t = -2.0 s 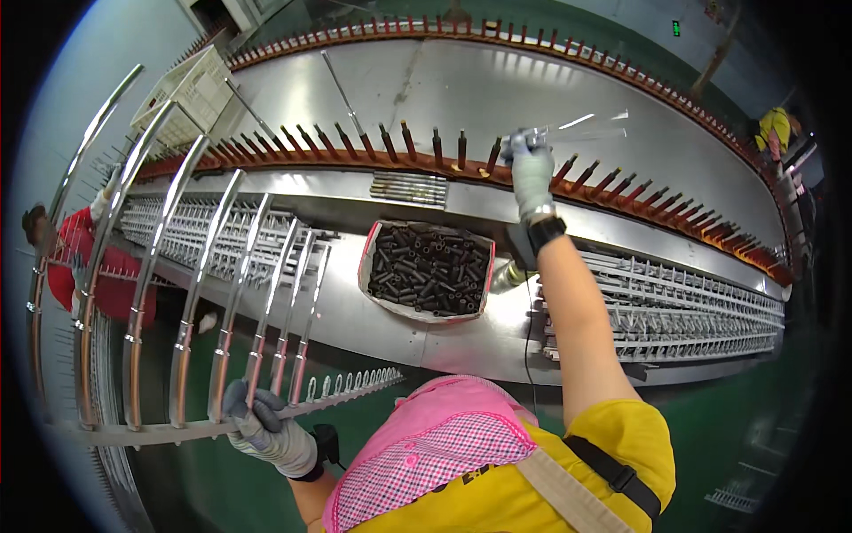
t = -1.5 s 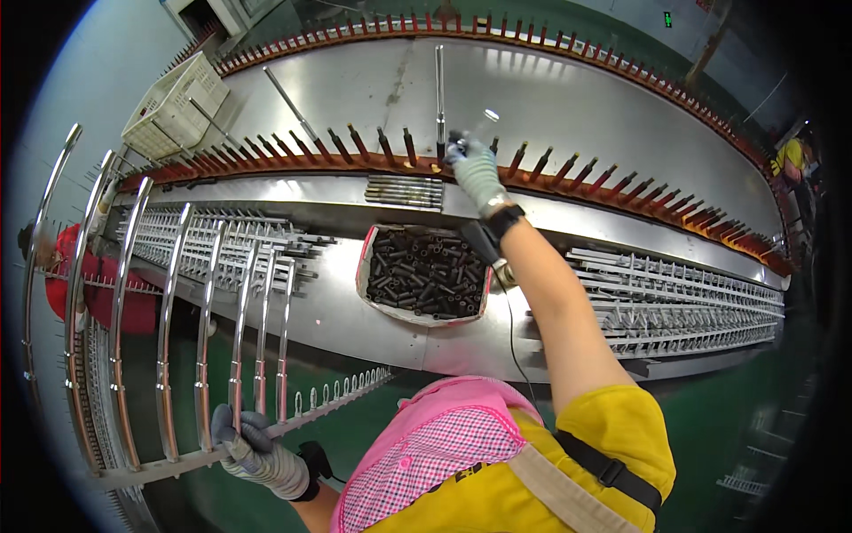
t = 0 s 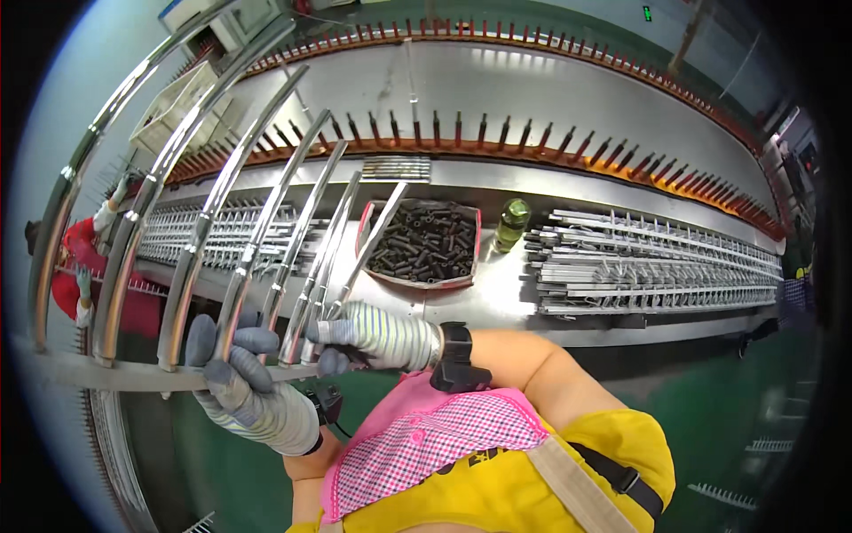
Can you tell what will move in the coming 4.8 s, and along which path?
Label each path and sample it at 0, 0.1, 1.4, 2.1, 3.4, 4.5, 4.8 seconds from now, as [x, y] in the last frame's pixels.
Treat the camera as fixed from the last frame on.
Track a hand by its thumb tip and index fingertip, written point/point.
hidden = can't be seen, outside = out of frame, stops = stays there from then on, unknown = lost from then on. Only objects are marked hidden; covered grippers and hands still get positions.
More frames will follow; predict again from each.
long metal rack with prongs: [213, 378] [217, 369] [218, 411] [248, 350] [255, 384] [242, 416] [257, 388]
chrome tube: [373, 243] [384, 236] hidden [491, 82] [491, 82] hidden hidden
chrome tube: [333, 260] [347, 245] [531, 121] hidden hidden hidden hidden
chrome tube: [328, 240] [335, 232] [267, 263] [393, 180] [475, 85] hidden hidden
chrome tube: [306, 220] [314, 212] [235, 248] [326, 197] [466, 94] hidden hidden
chrome tube: [273, 207] [278, 200] [191, 247] [280, 193] [220, 231] [246, 248] [291, 224]
chrome tube: [226, 180] [237, 168] [152, 219] [253, 159] [198, 181] [176, 255] [207, 274]
chrome tube: [170, 157] [178, 147] [96, 212] [190, 133] [142, 164] [138, 249] [176, 211]
chrome tube: [100, 127] [107, 117] [58, 168] [139, 88] [107, 120] [74, 242] [107, 170]
left hand: [205, 366]/[197, 318] [210, 359]/[203, 310] [172, 424]/[165, 386] [210, 343]/[207, 294] [178, 387]/[179, 351] [213, 427]/[195, 370] [225, 390]/[221, 335]
right hand: [323, 323]/[320, 334] [334, 298]/[327, 312] [518, 123]/[523, 124] [307, 255]/[299, 287] [477, 123]/[481, 121] [503, 129]/[508, 121] [298, 342]/[266, 331]

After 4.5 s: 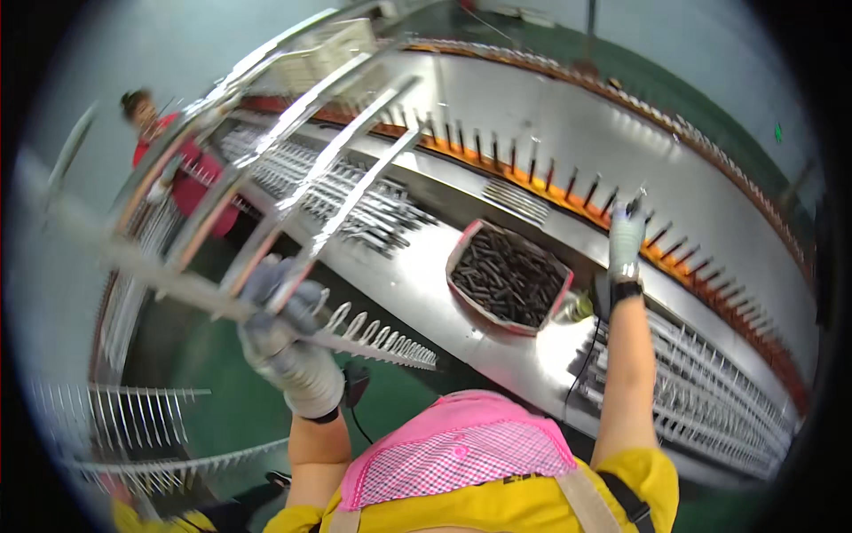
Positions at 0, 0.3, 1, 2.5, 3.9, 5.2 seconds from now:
long metal rack with prongs: [286, 326] [321, 303] [365, 334] [399, 292] [397, 301] [380, 439]
chrome tube: [359, 193] [410, 193] [603, 170] [570, 129] [570, 129] hidden
chrome tube: [326, 160] [355, 187] [629, 178] [676, 199] hidden hidden
chrome tube: [273, 140] [331, 127] [455, 140] [489, 190] [686, 181] hidden
chrome tube: [213, 100] [283, 59] [416, 54] [492, 153] [676, 174] hidden
left hand: [256, 321]/[263, 267] [288, 296]/[306, 250] [375, 332]/[344, 269] [431, 287]/[405, 257] [422, 281]/[400, 254] [390, 453]/[373, 427]
right hand: [613, 201]/[620, 196] [389, 286]/[356, 266] [566, 178]/[536, 171] [633, 231]/[634, 229] [657, 212]/[661, 214] [695, 265]/[700, 258]

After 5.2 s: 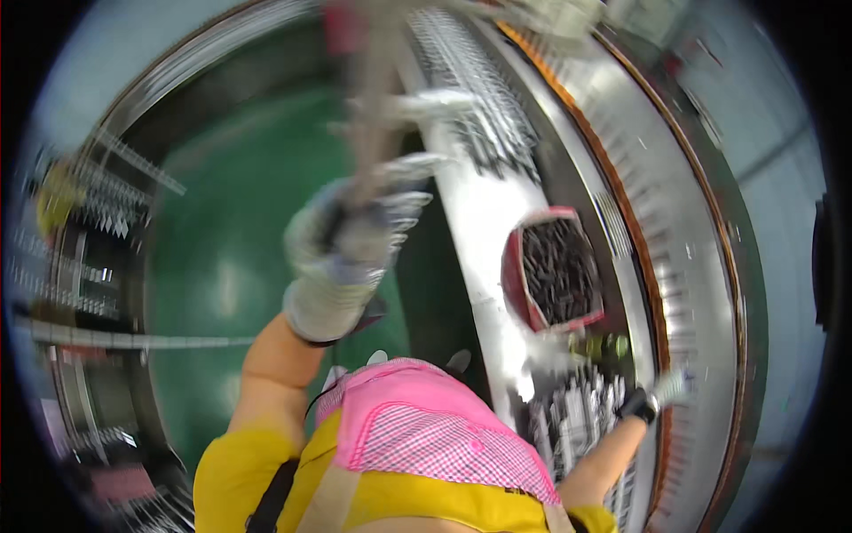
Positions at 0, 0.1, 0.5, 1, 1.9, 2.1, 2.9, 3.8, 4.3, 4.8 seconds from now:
long metal rack with prongs: [359, 227] [323, 201] [444, 178] [494, 159] [481, 81] [463, 52] hidden hidden hidden hidden
long metal rack with prongs: hidden hidden hidden hidden hidden hidden [116, 183] [98, 160] [223, 179] [281, 167]
left hand: [376, 213]/[382, 180] [330, 186]/[348, 153] [442, 99]/[498, 118] [497, 79]/[510, 91] [284, 276]/[283, 277] [277, 319]/[283, 323] [149, 148]/[139, 152] [101, 138]/[96, 142] [260, 165]/[255, 163] [279, 117]/[297, 123]
right hand: [682, 371]/[688, 370] [652, 350]/[665, 345] [443, 387]/[477, 363] [485, 442]/[514, 436] [522, 120]/[526, 113] [491, 69]/[499, 66] [474, 113]/[466, 102] [435, 98]/[431, 93] [437, 150]/[433, 145] [427, 151]/[430, 141]

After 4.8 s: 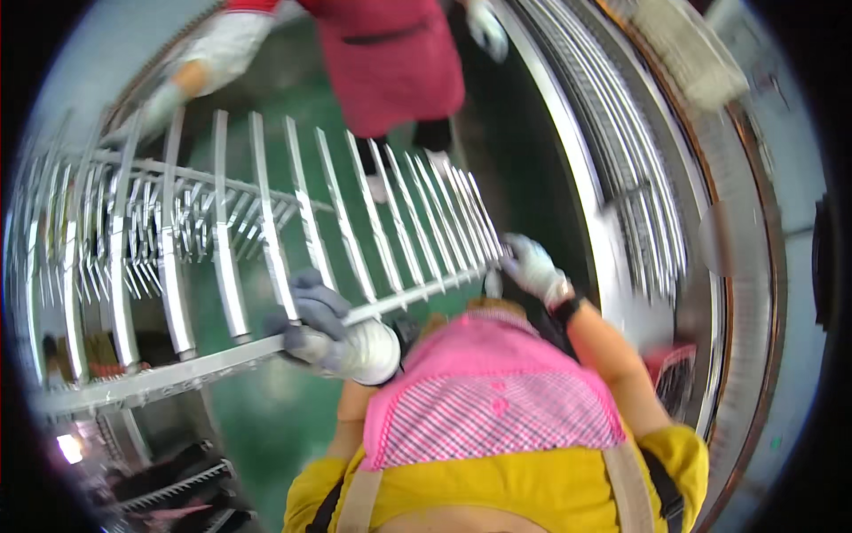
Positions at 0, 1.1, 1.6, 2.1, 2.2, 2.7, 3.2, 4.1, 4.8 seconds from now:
long metal rack with prongs: [300, 338] [150, 122] [154, 107] [173, 55] [199, 52] outside outside outside [271, 4]
chrome tube: hidden [613, 243] [730, 178] [669, 126] hidden hidden hidden [663, 86] hidden
chrome tube: hidden hidden hidden hidden hidden [573, 240] [736, 217] [747, 230] hidden
left hand: [283, 333]/[321, 321] [79, 94]/[95, 65] [99, 40]/[110, 20] unknown
right hand: [502, 259]/[506, 239] [553, 237]/[547, 239] [686, 147]/[687, 155] [647, 147]/[654, 154] [599, 171]/[602, 171] [510, 216]/[495, 220] [688, 175]/[685, 176] [720, 224]/[716, 230] [612, 234]/[618, 231]

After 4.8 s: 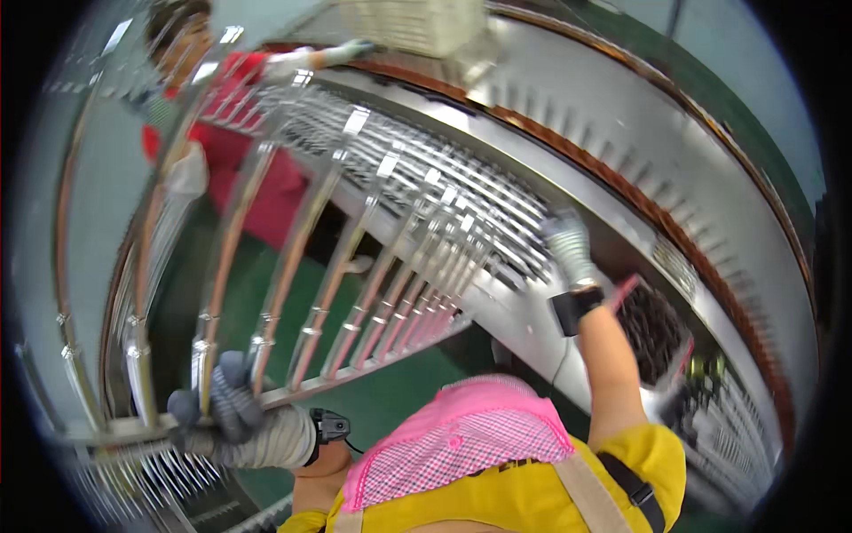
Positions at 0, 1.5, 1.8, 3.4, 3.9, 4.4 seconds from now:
long metal rack with prongs: [260, 402] [321, 418] [325, 419] [361, 448] [364, 423] [408, 400]
chrome tube: hidden [599, 78] [559, 72] hidden hidden hidden
chrome tube: hidden [586, 85] [709, 185] [611, 93] hidden hidden
chrome tube: hidden hidden hidden [550, 247] [638, 103] [583, 73]
chrome tube: hidden hidden hidden [649, 297] [639, 113] [729, 191]
left hand: [178, 429]/[189, 411] [227, 451]/[210, 402] [215, 464]/[211, 410] [311, 454]/[357, 417] [303, 444]/[347, 412] [337, 428]/[390, 403]
right hand: [547, 221]/[550, 212] [590, 121]/[592, 125] [658, 158]/[655, 155] [512, 291]/[505, 292] [625, 142]/[627, 143] [690, 176]/[687, 179]

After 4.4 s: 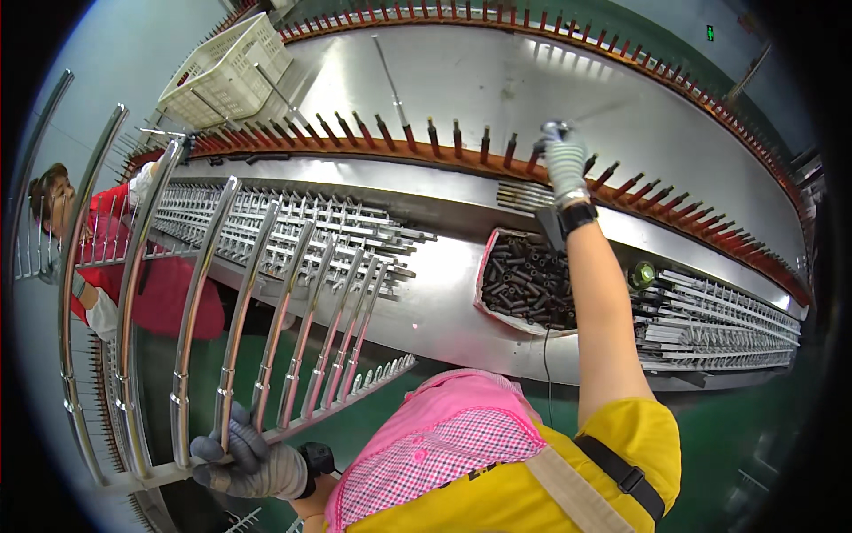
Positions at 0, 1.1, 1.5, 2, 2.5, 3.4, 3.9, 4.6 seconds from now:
long metal rack with prongs: [240, 448] [285, 507] [328, 504] [338, 523] outside [310, 480] [325, 484] [337, 476]
chrome tube: [592, 116] [427, 129] [427, 129] [427, 129] hidden hidden hidden hidden
chrome tube: hidden [482, 326] [507, 240] [475, 86] [461, 92] [378, 135] [378, 135] hidden
chrome tube: hidden [396, 414] [538, 252] [466, 98] [565, 136] [513, 113] stops
chrome tube: hidden hidden hidden hidden hidden [486, 318] [635, 162] [492, 98]
chrome tube: hidden hidden hidden hidden hidden [429, 425] [643, 180] [660, 176]
left hand: [200, 470]/[215, 450] [275, 520]/[290, 496] [303, 526]/[328, 494] outside/[339, 523] outside/[318, 530] [314, 489]/[329, 451] [310, 491]/[337, 459] [308, 500]/[332, 469]
right hand: [548, 122]/[549, 126] [415, 346]/[401, 351] [463, 277]/[452, 285] [480, 129]/[484, 129] [552, 129]/[555, 128] [408, 374]/[391, 378] [563, 172]/[562, 173] [593, 158]/[592, 151]

